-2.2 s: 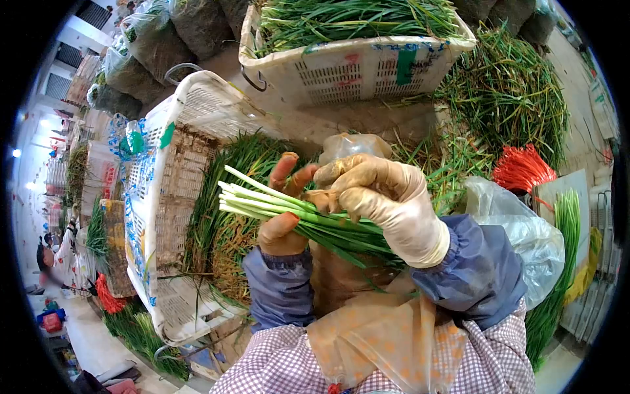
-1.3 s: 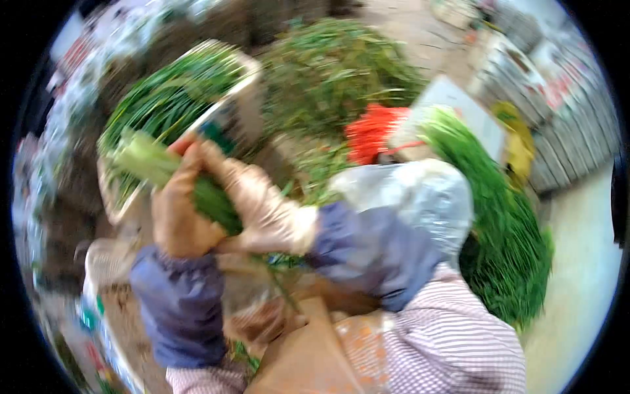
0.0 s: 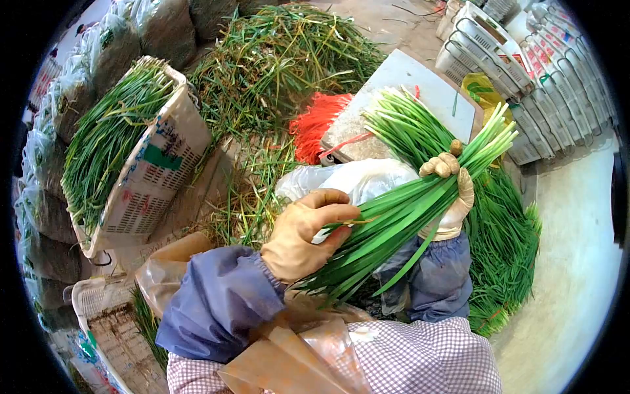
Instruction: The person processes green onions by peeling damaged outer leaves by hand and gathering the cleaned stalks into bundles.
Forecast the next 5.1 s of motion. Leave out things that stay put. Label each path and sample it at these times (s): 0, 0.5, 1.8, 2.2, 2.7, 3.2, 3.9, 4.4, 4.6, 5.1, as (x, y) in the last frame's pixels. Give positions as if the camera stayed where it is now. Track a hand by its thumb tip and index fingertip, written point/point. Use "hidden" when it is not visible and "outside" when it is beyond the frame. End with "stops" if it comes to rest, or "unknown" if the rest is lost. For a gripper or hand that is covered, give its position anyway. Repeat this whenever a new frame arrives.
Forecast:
bunch of peeled green onions: (413, 202) (408, 208) (409, 213) (413, 215) (411, 210) (404, 201) (515, 178) (438, 135) (433, 132) (423, 133)
red plastic tie: (346, 143) (346, 143) (346, 143) (346, 143) (346, 143) (346, 143) (346, 143) (358, 138) (362, 137) (373, 132)
yellowed onion leaf: (354, 223) (335, 220) (338, 217) (306, 168) (250, 146) hidden hidden hidden hidden hidden
left hand: (350, 229)/(357, 212) (300, 215)/(303, 208) (298, 225)/(300, 221) (209, 174)/(214, 162) (111, 170)/(111, 150) (296, 200)/(285, 146) (321, 74)/(320, 77) (395, 139)/(394, 145) (401, 136)/(400, 136) (365, 142)/(359, 135)
right hand: (467, 174)/(458, 142) (464, 178)/(456, 151) (450, 191)/(445, 169) (429, 200)/(421, 176) (399, 213)/(393, 195) (384, 216)/(374, 188) (503, 183)/(501, 154) (423, 146)/(444, 115) (413, 166)/(438, 117) (419, 145)/(442, 105)

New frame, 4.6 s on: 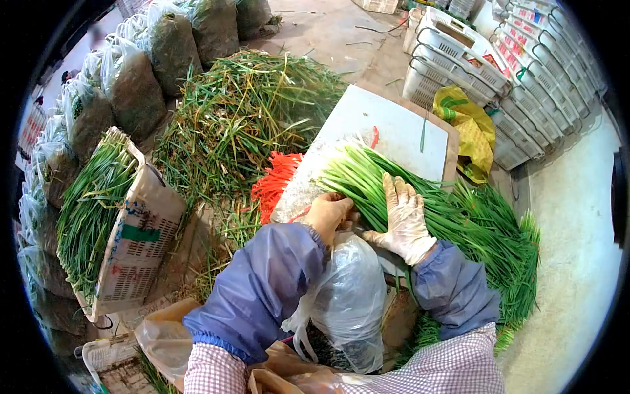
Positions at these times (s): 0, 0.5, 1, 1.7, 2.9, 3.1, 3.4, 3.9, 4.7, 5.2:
bunch of peeled green onions: (386, 195) (377, 193) (368, 192) (404, 182) hidden hidden hidden hidden hidden hidden
red plastic tie: (313, 207) (324, 200) (332, 214) (352, 193) (254, 272) hidden hidden hidden hidden hidden
left hand: (352, 203)/(352, 201) (315, 214)/(308, 206) (329, 228)/(324, 230) (346, 215)/(351, 210) (237, 322)/(236, 303) (152, 360)/(146, 351) outside/(221, 390) outside outside outside
right hand: (368, 235)/(391, 174) (376, 205)/(396, 156) (358, 214)/(371, 162) (346, 204)/(357, 199) (248, 199)/(246, 199) (122, 315)/(121, 312) (150, 385)/(148, 380) outside outside outside

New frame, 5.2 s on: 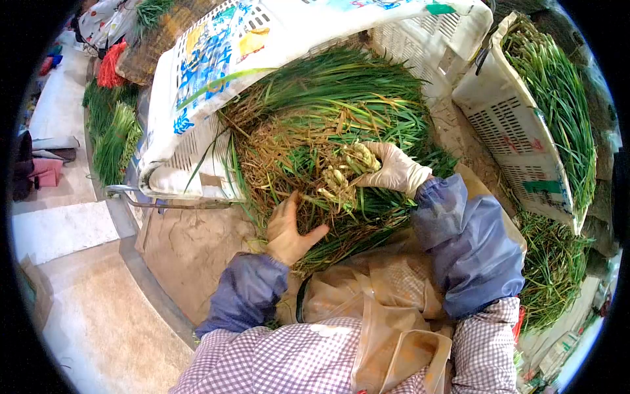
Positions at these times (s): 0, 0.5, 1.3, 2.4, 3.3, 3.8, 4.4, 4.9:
bunch of green onions with withered leaves: (359, 182) (357, 187) (351, 198) (510, 183) (536, 352) (528, 331) (494, 286) (481, 249)
left hand: (319, 225)/(296, 194) (303, 178)/(332, 165) (344, 216)/(339, 198) (306, 246)/(307, 227) (544, 327)/(525, 313) (536, 305)/(514, 294) (497, 308)/(491, 284) (479, 271)/(472, 269)
right hand: (352, 187)/(343, 157) (355, 209)/(342, 157) (337, 203)/(333, 184) (593, 145)/(591, 134) (578, 308)/(578, 294) (557, 314)/(558, 297) (506, 274)/(494, 261) (498, 232)/(483, 221)

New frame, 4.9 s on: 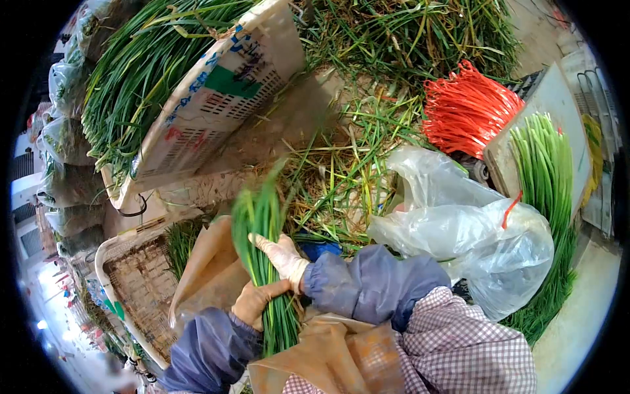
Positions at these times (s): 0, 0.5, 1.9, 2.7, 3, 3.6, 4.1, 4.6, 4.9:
bunch of green onions with withered leaves: (268, 266) (199, 246) (233, 222) (173, 265) (206, 319) (211, 343) (224, 346) (228, 340) (229, 337)
single green onion stalk: hidden hidden (383, 42) (293, 135) (233, 320) (235, 329) (255, 335) (230, 339) (235, 324)
clump of leaf scraps: (335, 182) (306, 146) (335, 56) (275, 77) hidden hidden hidden hidden hidden
left hand: (284, 284)/(289, 281) (222, 292)/(216, 278) (232, 292)/(250, 286) (229, 327)/(233, 304) (258, 345)/(248, 329) (256, 365)/(246, 352) (263, 374)/(255, 359) (255, 374)/(251, 348) (255, 375)/(251, 349)
right hand: (253, 232)/(253, 234) (305, 178)/(301, 166) (343, 37)/(347, 35) (287, 119)/(267, 122) (232, 331)/(223, 323) (271, 306)/(262, 283) (291, 361)/(293, 359) (232, 364)/(223, 344) (302, 268)/(284, 256)

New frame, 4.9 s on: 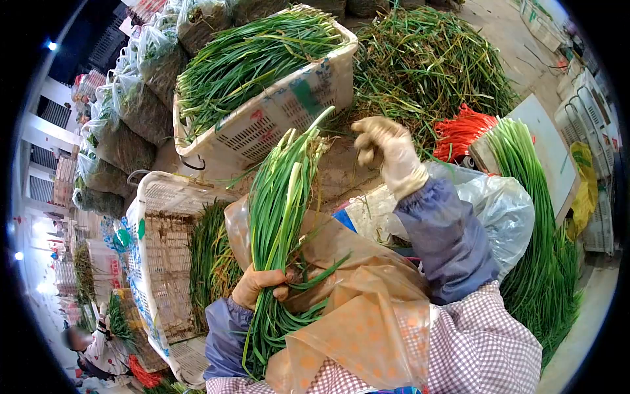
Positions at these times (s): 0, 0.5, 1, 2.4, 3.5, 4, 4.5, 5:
bunch of green onions with withered leaves: (276, 227) (280, 227) (280, 220) (285, 231) (287, 245) (290, 256) (299, 262) (277, 252)
single green onion stalk: (288, 212) (308, 199) (309, 203) hidden hidden hidden hidden hidden
left hand: (281, 277)/(285, 253) (282, 276)/(288, 253) (289, 275)/(291, 256) (267, 318)/(265, 296) (290, 330)/(282, 314) (291, 348)/(286, 320) (283, 340)/(269, 311) (228, 315)/(213, 281)
right hand: (367, 124)/(357, 127) (313, 180)/(310, 189) (416, 113)/(423, 95) (342, 179)/(308, 181) (312, 194)/(320, 179) (330, 172)/(329, 170) (394, 128)/(396, 132) (320, 188)/(318, 186)

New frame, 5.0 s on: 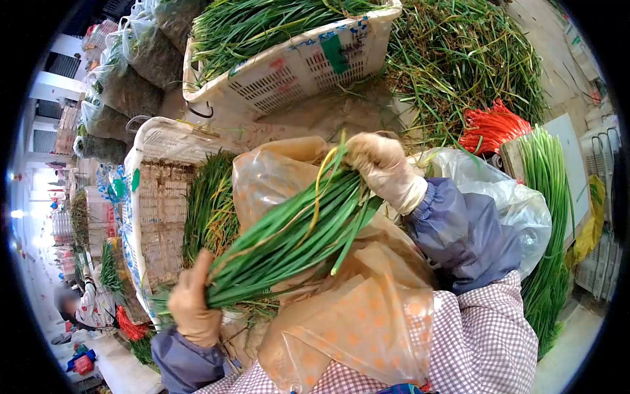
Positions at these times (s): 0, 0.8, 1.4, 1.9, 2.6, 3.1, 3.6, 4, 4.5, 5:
bunch of green onions with withered leaves: (290, 236) (304, 212) (269, 242) (310, 227) (307, 222) (332, 197) (332, 197) (337, 195) (341, 208) (324, 209)
left hand: (220, 288)/(206, 251) (261, 289)/(246, 261) (242, 282)/(245, 260) (261, 287)/(252, 261) (269, 319)/(255, 284) (358, 228)/(371, 217) (357, 223)/(354, 209) (337, 215)/(332, 205) (337, 221)/(331, 203) (341, 231)/(336, 214)
right hand: (346, 157)/(343, 154) (359, 196)/(360, 188) (286, 213)/(289, 195) (408, 49)/(397, 57) (350, 194)/(340, 190) (373, 214)/(364, 207) (372, 204)/(366, 209) (436, 141)/(442, 121) (361, 207)/(352, 206) (361, 220)/(354, 217)

